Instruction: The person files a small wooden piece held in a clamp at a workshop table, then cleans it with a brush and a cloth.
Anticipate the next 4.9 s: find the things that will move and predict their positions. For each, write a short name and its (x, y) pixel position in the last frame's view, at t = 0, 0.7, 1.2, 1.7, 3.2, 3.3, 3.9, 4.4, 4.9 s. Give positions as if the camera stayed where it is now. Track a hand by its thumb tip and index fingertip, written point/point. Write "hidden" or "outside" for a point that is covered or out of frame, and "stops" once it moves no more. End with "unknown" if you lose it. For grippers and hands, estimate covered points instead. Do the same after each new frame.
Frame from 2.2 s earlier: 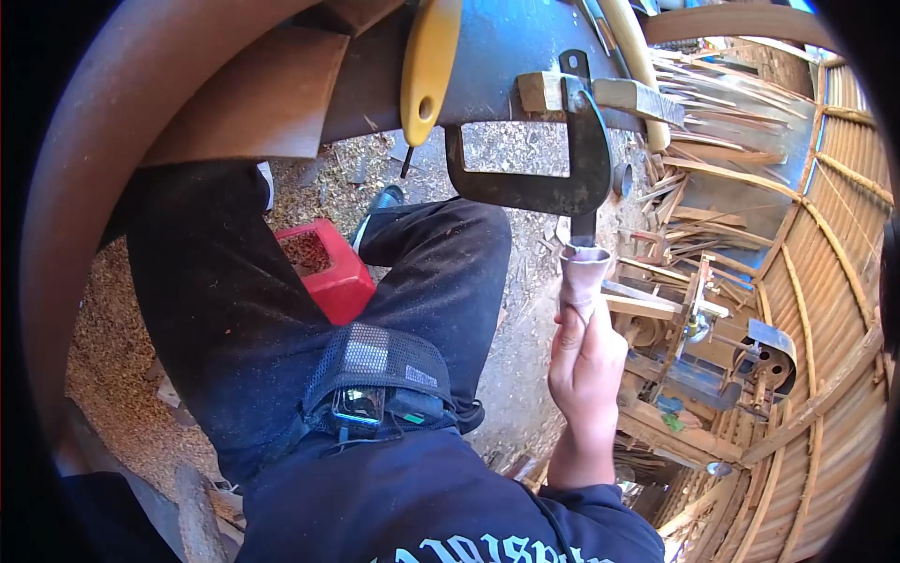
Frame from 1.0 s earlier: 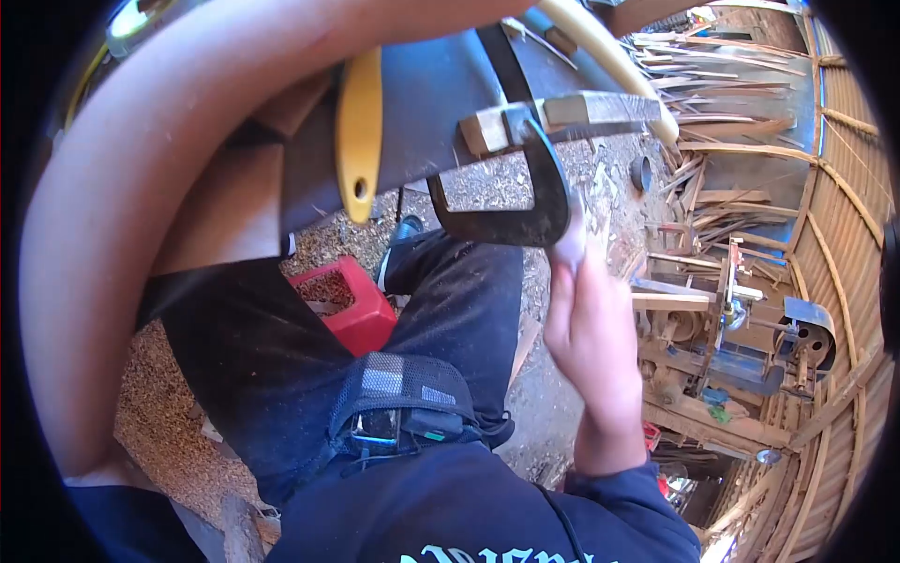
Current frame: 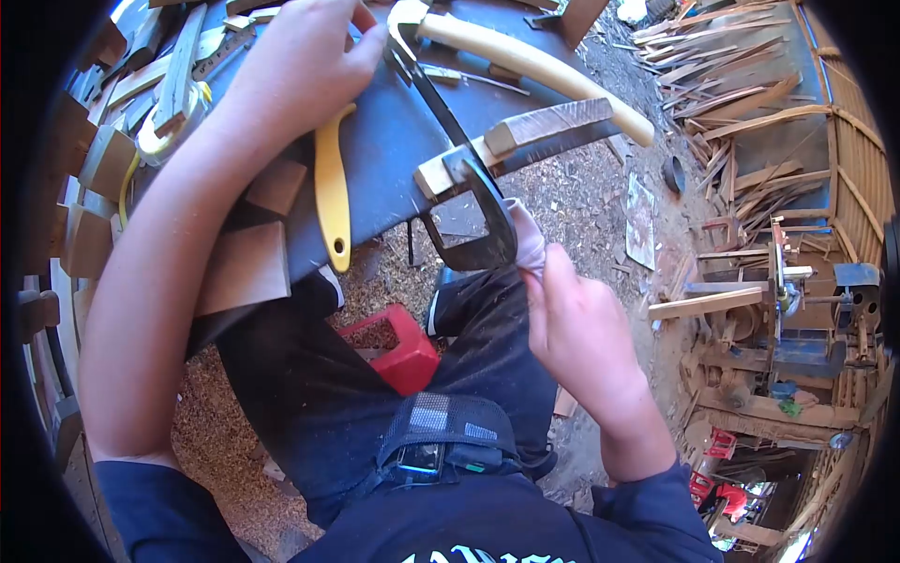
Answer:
flat metal file with cloth-wrapped handle: (492, 186) (512, 208) hidden hidden (528, 275) (529, 274) (533, 276) stops
yellow-handled paintbrush: (328, 148) (328, 148) (328, 148) (328, 148) (435, 53) (427, 60) (411, 245) (614, 195) (332, 313)
left hand: (389, 24)/(387, 3) (421, 32)/(401, 34) unknown
right hand: (535, 295)/(548, 283) (561, 302)/(564, 290) unknown

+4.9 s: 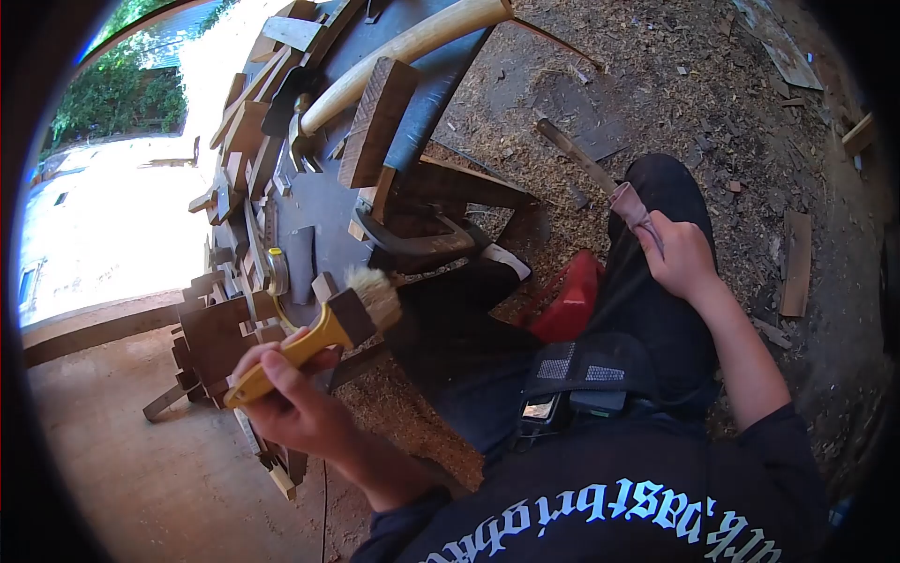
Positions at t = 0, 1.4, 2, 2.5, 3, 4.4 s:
yellow-handled paintbrush: (321, 335) (304, 209) (363, 219) (374, 216) (424, 199) (441, 135)
left hand: (264, 350)/(266, 341) (274, 224)/(287, 219) (352, 215)/(349, 203) (379, 222)/(365, 221) (438, 208)/(420, 196) (455, 145)/(443, 128)

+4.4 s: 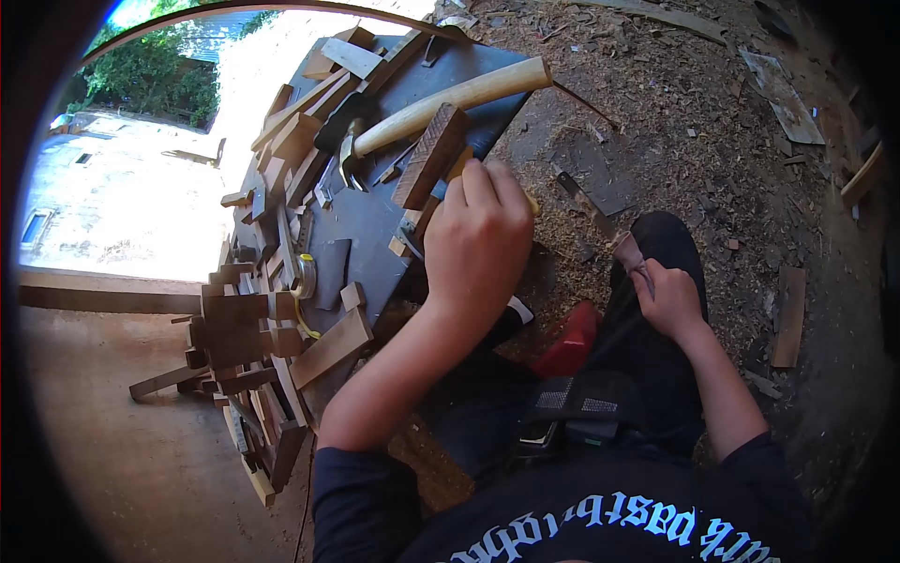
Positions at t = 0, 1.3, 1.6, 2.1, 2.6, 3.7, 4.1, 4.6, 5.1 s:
flat metal file with cloth-wrapped handle: (610, 231) (609, 236) (603, 237) (554, 267) (492, 273) (488, 253) (475, 254) (423, 232) (464, 261)
yellow-handled paintbrush: (485, 176) (337, 265) (320, 291) (325, 212) (350, 212) stops
left hand: (497, 186)/(489, 170) (299, 258)/(320, 267) (282, 298)/(304, 301) (327, 237)/(322, 224) (396, 262)/(384, 237) (404, 246)/(380, 243) stops
right hand: (636, 275)/(649, 281) (633, 275)/(646, 282) (629, 274)/(642, 281) (590, 320)/(584, 295) (544, 330)/(537, 301) (531, 302)/(534, 284) (533, 302)/(532, 282) (501, 280)/(500, 260) (524, 296)/(527, 279)

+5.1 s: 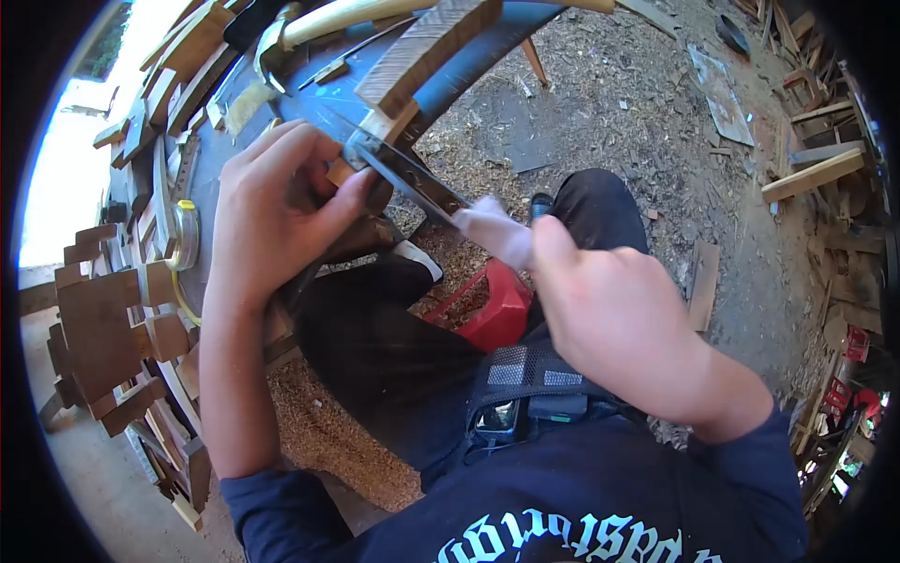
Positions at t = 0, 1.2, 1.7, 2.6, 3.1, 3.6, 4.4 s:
flat metal file with cloth-wrapped handle: (450, 207) (485, 210) (507, 200) (480, 214) (477, 221) (455, 142) (425, 165)
left hand: (358, 178)/(323, 167) (349, 187)/(319, 171) (347, 187)/(321, 169) (319, 126)/(327, 112) (306, 126)/(309, 112) (326, 125)/(336, 107) (293, 103)/(301, 88)
right hand: (544, 263)/(550, 240) (591, 297)/(555, 240) (619, 292)/(565, 228) (613, 315)/(564, 252) (637, 318)/(557, 267) (698, 214)/(581, 110) (533, 250)/(518, 198)

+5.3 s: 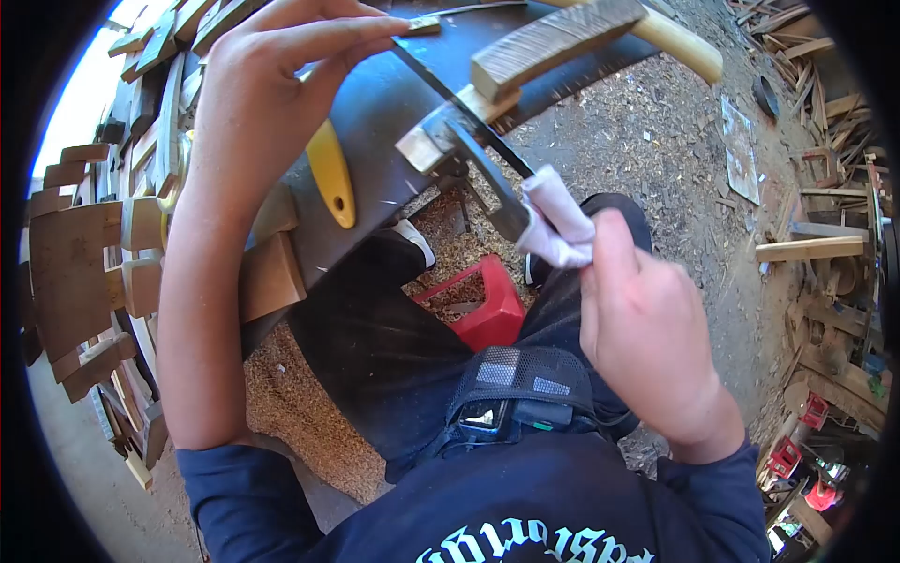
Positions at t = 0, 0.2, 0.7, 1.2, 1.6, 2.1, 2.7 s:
flat metal file with cloth-wrapped handle: (520, 169) (504, 165) (541, 212) (485, 144) (509, 168) (551, 235) (509, 190)
yellow-handled paintbrush: (321, 141) (321, 141) (321, 141) (321, 141) (321, 141) (321, 141) (288, 101)
left hand: (364, 48)/(400, 23) (370, 43)/(398, 27) (398, 65)/(428, 47) (355, 19)/outside outside (312, 20)/(299, 28) (337, 206)/(278, 147)
right hand: (586, 271)/(591, 250) (578, 282)/(584, 262) (605, 306)/(613, 292) (575, 253)/(577, 231) (589, 281)/(598, 258) (630, 359)/(634, 321) (605, 340)/(603, 270)

